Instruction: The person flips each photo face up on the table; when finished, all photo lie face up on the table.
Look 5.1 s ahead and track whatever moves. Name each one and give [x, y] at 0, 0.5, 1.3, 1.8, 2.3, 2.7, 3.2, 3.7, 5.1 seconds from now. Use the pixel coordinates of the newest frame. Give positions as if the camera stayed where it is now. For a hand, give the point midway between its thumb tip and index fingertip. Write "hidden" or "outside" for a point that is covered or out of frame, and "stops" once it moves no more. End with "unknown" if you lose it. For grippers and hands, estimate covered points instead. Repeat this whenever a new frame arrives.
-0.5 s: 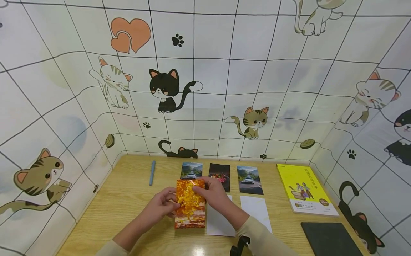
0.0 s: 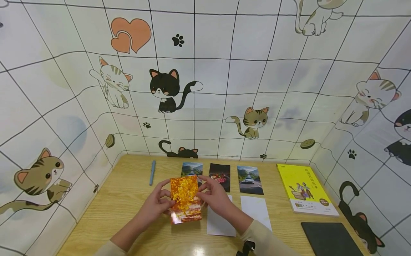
orange autumn foliage photo: [186, 200] [186, 206] [187, 213] [186, 214] [186, 214] [186, 214] [186, 214] [186, 214] [186, 208]
left hand: [175, 190] [177, 195] [179, 203] [179, 205] [179, 206] [180, 205] [180, 206] [180, 205] [219, 217]
right hand: [199, 184] [200, 193] [201, 203] [200, 205] [199, 206] [200, 206] [200, 207] [200, 206] [223, 217]

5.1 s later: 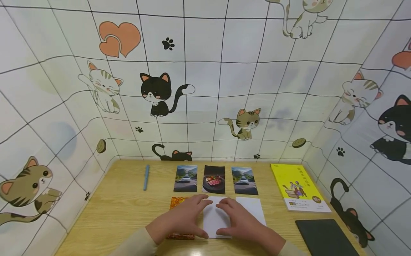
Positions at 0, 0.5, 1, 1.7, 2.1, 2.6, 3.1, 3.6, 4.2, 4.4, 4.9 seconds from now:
dark steak dish photo: [216, 216] [216, 217] [216, 217] [216, 216] [216, 215] [217, 214] [217, 212] [218, 209] [218, 201] [218, 209] [220, 206]
left hand: [214, 219] [219, 223] [218, 226] [219, 226] [219, 228] [218, 225] [218, 226] [220, 219] [220, 202] [219, 197] [217, 194]
right hand: [218, 219] [219, 222] [218, 225] [219, 226] [218, 227] [221, 226] [221, 224] [223, 221] [226, 202] [225, 197] [227, 188]

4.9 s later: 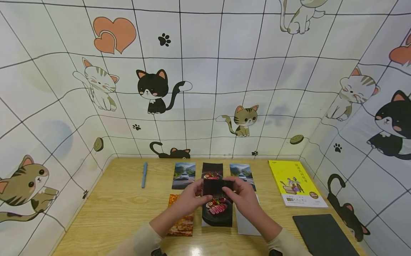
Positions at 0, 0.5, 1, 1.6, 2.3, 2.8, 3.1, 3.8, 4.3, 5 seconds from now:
dark steak dish photo: [218, 203] [218, 202] [216, 199] [216, 200] [215, 200] [214, 211] [214, 214] stops
left hand: [215, 191] [208, 195] [206, 192] [206, 193] [205, 193] [204, 204] [204, 205] stops
right hand: [225, 185] [226, 182] [229, 181] [231, 185] [231, 191] [229, 203] [228, 207] [228, 210] stops

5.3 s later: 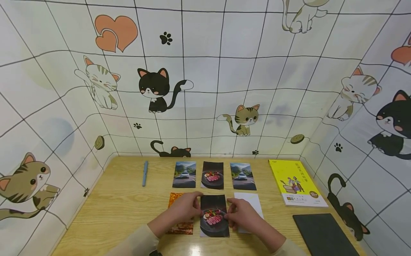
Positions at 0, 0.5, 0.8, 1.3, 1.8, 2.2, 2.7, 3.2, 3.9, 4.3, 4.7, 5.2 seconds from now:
orange autumn foliage photo: [249, 213] [249, 213] [249, 213] [249, 213] [251, 213] [251, 214] [251, 213] [251, 211] [251, 209] [251, 208] [250, 206] [254, 202]
left hand: [206, 205] [225, 205] [234, 207] [247, 215] [252, 219] [252, 220] [251, 219] [252, 221] [252, 223] [252, 221] [252, 217] [254, 207]
right hand: [228, 209] [238, 208] [248, 212] [254, 218] [256, 218] [255, 220] [255, 222] [255, 220] [253, 221] [255, 222] [256, 218] [257, 206]

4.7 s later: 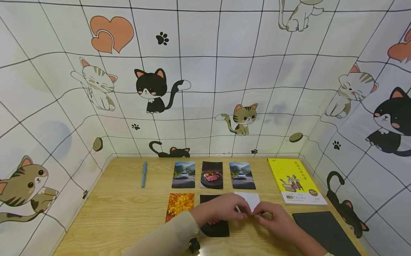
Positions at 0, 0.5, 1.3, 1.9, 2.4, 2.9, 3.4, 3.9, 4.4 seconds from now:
orange autumn foliage photo: [250, 205] [253, 202] [252, 208] [253, 206] [254, 203] [250, 196] [249, 197] [250, 203] [250, 210]
left hand: [251, 217] [253, 206] [253, 189] [249, 189] [244, 193] [238, 188] [238, 188] [239, 195] [242, 201]
right hand: [256, 217] [257, 205] [256, 188] [258, 184] [259, 180] [262, 182] [262, 185] [262, 191] [262, 197]

